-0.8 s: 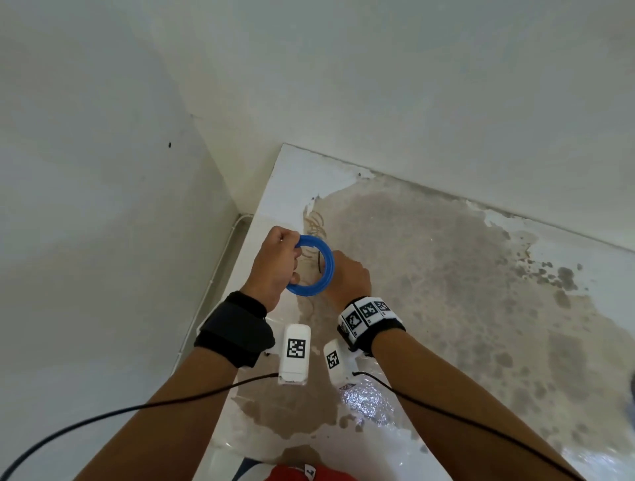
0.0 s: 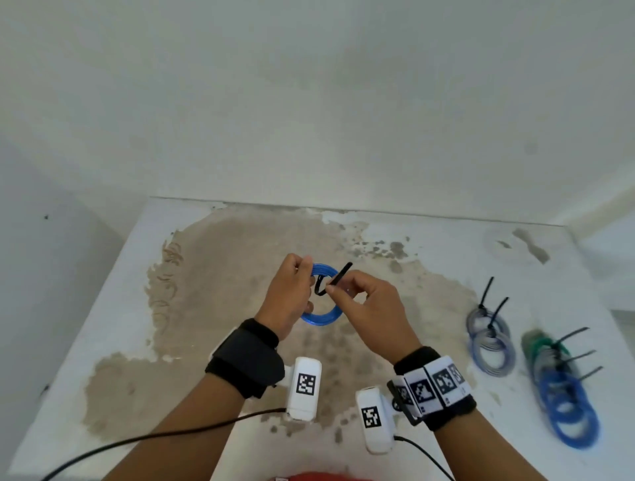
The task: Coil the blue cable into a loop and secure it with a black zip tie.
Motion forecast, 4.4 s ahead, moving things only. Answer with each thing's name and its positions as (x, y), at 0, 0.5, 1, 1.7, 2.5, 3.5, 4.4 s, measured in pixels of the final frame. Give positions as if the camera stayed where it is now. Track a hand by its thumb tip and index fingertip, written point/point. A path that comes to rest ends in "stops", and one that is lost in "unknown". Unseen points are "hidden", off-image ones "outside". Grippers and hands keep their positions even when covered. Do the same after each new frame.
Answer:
blue cable coil: (322, 295) (386, 302) (391, 305) (406, 308) (406, 315) (400, 332) (402, 331)
black zip tie: (333, 280) (387, 275) (387, 270) (403, 275) (407, 281) (398, 273) (402, 269)
left hand: (308, 257)/(310, 273) (365, 265)/(372, 270) (371, 262)/(382, 277) (387, 262)/(394, 280) (396, 276)/(407, 275) (390, 283)/(394, 304) (394, 281)/(402, 296)
right hand: (331, 289)/(330, 293) (392, 289)/(387, 285) (407, 283)/(399, 277) (415, 275)/(408, 291) (415, 268)/(410, 284) (399, 264)/(393, 276) (402, 256)/(401, 270)

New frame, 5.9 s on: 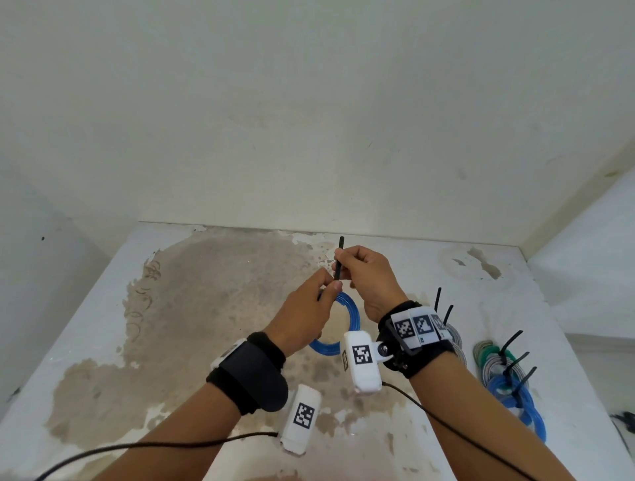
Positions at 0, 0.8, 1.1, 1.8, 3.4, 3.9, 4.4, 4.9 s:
blue cable coil: (334, 323) (325, 302) (305, 295) (264, 305) hidden hidden hidden hidden
black zip tie: (339, 261) (328, 261) (312, 257) (266, 271) hidden hidden hidden hidden
left hand: (338, 279)/(333, 294) (308, 285)/(316, 288) (294, 291)/(299, 296) (249, 310)/(262, 315) unknown
right hand: (338, 248)/(335, 258) (337, 289)/(328, 290) (321, 285)/(313, 285) (291, 323)/(279, 311) unknown

